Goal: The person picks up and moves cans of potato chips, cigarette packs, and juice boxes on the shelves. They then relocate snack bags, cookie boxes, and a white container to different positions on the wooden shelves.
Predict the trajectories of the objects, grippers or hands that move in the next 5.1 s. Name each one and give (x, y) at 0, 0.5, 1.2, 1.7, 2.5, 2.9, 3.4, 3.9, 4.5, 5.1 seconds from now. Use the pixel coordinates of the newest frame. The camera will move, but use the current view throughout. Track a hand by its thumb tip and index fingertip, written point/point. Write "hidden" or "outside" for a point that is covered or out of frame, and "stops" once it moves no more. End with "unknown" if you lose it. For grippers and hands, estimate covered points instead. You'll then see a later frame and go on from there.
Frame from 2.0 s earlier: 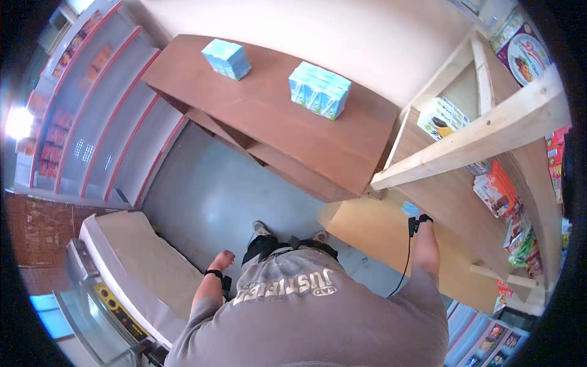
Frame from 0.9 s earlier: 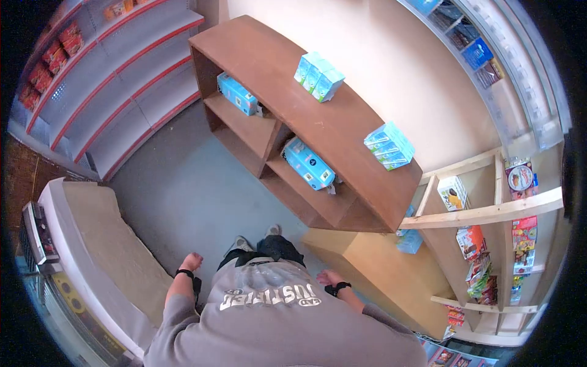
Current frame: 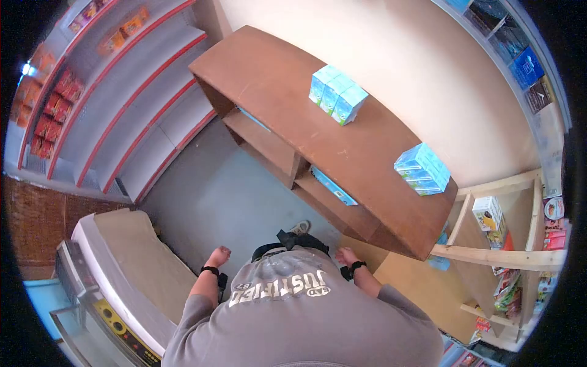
left hand: (229, 253)/(230, 252) (238, 223)/(237, 225) (306, 91)/(309, 86) (342, 71)/(341, 55) (356, 92)/(357, 79) (356, 92)/(357, 79) (353, 96)/(355, 77) (340, 102)/(352, 76) (339, 99)/(351, 75) (330, 102)/(352, 84)
right hand: (338, 248)/(336, 250) (344, 254)/(342, 255) (321, 259)/(318, 259) (306, 266)/(307, 263) (315, 255)/(311, 254) (307, 266)/(304, 265) (310, 261)/(311, 260) (303, 267)/(306, 264) (277, 284)/(273, 283) (261, 295)/(259, 292)

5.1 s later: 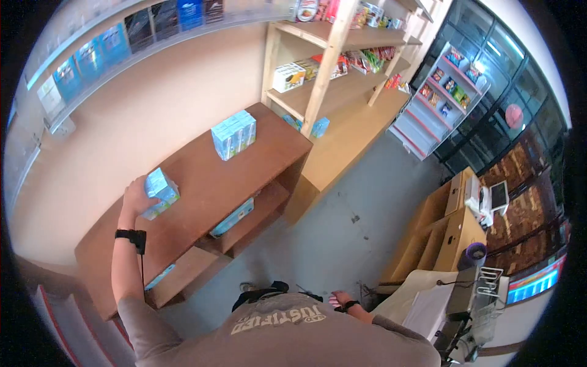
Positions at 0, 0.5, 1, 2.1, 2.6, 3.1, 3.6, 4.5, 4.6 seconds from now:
light blue juice box multipack: (159, 193) (273, 256) (371, 272) (379, 206) (357, 145) (337, 122) (329, 120) stops
left hand: (158, 203)/(147, 178) (269, 275)/(260, 247) (368, 282)/(374, 260) (265, 257)/(259, 259) (297, 250)/(294, 254) (327, 243)/(323, 248) (334, 251)/(333, 254) stops
right hand: (332, 291)/(329, 293) (350, 274)/(348, 275) (376, 288)/(382, 259) (382, 201)/(383, 201) (362, 141)/(358, 143) (339, 116)/(335, 121) (327, 127)/(327, 136) (330, 139)/(335, 144) (331, 148)/(336, 153)

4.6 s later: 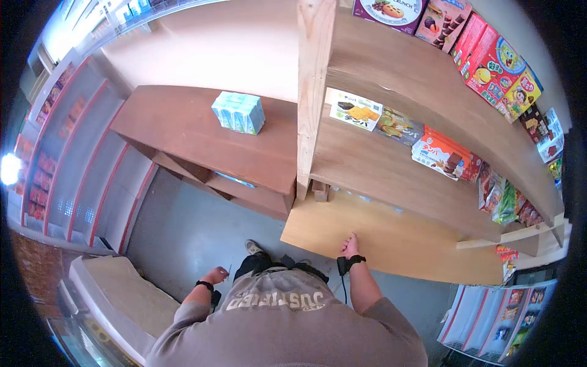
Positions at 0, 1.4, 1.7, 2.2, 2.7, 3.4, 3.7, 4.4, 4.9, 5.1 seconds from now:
light blue juice box multipack: (238, 112) (238, 112) (242, 113) (239, 127) (288, 231) (375, 245) (385, 216) (382, 220) stops
left hand: (228, 274)/(227, 274) (223, 141)/(222, 118) (235, 117)/(240, 89) (226, 134)/(227, 111) (274, 238)/(283, 208) (289, 242)/(287, 230) (244, 255)/(239, 248) (238, 262)/(234, 262) (234, 243)/(232, 244) (229, 241)/(228, 241)
right hand: (353, 230)/(349, 239) (350, 251)/(342, 259) (341, 276)/(333, 281) (327, 274)/(321, 277) (290, 261)/(306, 230) (385, 248)/(378, 244) (392, 219)/(381, 224) (345, 240)/(338, 240) (357, 132)/(369, 111) (350, 116)/(360, 88)

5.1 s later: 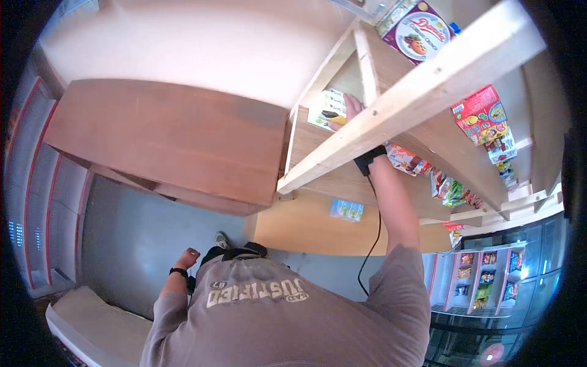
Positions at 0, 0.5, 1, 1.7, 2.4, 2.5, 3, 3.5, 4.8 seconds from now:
white and yellow cookie boxes: (330, 109) (327, 113) (348, 194) (311, 204) (312, 198) stops
purple cookie boxes: (374, 134) (374, 134) (374, 134) (374, 134) (374, 134) (374, 134) (357, 118) (364, 197) (327, 207)
left hand: (199, 255)/(197, 254) (185, 250)/(183, 252) (190, 237)/(188, 238) (204, 242)/(201, 243) (206, 249)/(203, 249) (208, 246)/(205, 247) (196, 269)/(196, 268) (200, 257)/(198, 256) (220, 275)/(217, 273)
right hand: (334, 125)/(347, 98) (332, 130)/(343, 100) (341, 202)/(362, 182) (324, 206)/(318, 208) (374, 175)/(379, 164) (376, 153)/(386, 142) (365, 137)/(368, 125) (362, 221)/(370, 192) (342, 200)/(336, 200)

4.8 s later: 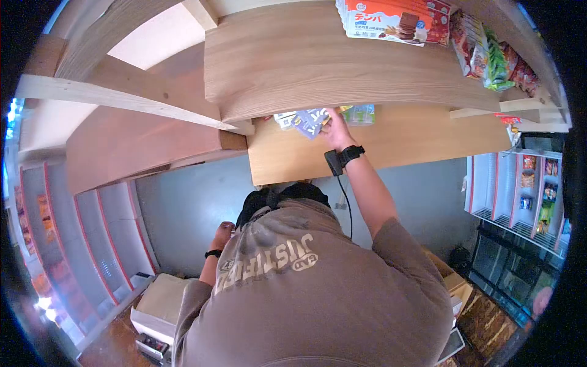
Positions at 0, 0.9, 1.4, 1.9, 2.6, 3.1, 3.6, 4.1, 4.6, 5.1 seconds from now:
purple cookie boxes: (315, 120) (323, 120) (315, 152) (297, 133) stops
orange cookie boxes: (385, 20) (385, 20) (385, 20) (385, 20) (385, 20) (385, 20) (399, 36) (396, 43) (393, 50) (406, 59)
left hand: (234, 226)/(233, 224) (227, 235)/(227, 234) (224, 243)/(225, 243) (227, 248)/(227, 246) (248, 208)/(248, 200) (384, 91)/(386, 59) (383, 9)/outside (380, 10)/outside (360, 57)/(345, 37) (359, 88)/(342, 40)
right hand: (328, 106)/(324, 108) (330, 117)/(325, 115) (318, 143)/(313, 142) (299, 149)/(300, 149) (346, 168)/(342, 170) (396, 148)/(390, 147) (418, 24)/(420, 10) (410, 19)/(412, 1) (424, 55)/(416, 36) (417, 84)/(406, 34)

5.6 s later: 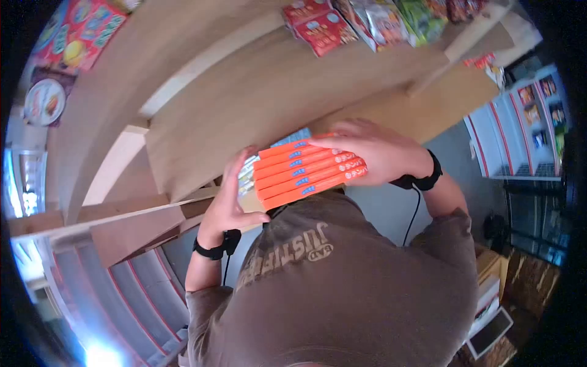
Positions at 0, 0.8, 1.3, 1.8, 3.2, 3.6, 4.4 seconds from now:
orange cookie boxes: (307, 172) (318, 129) (323, 127) stops
red snack bags: (319, 26) (319, 26) (319, 26) (328, 28) (309, 36) (293, 44) (288, 159)
left hand: (266, 213)/(243, 150) (210, 148)/(196, 140) (211, 148)/(197, 139) (210, 150)/(195, 140) (210, 151)/(194, 141) (209, 149)/(194, 140) (206, 153)/(191, 146)
right hand: (347, 177)/(315, 139) (316, 115)/(321, 102) (341, 135)/(343, 131) (337, 48)/(348, 24) (303, 8)/outside (302, 30)/(299, 23) (300, 149)/(300, 145)

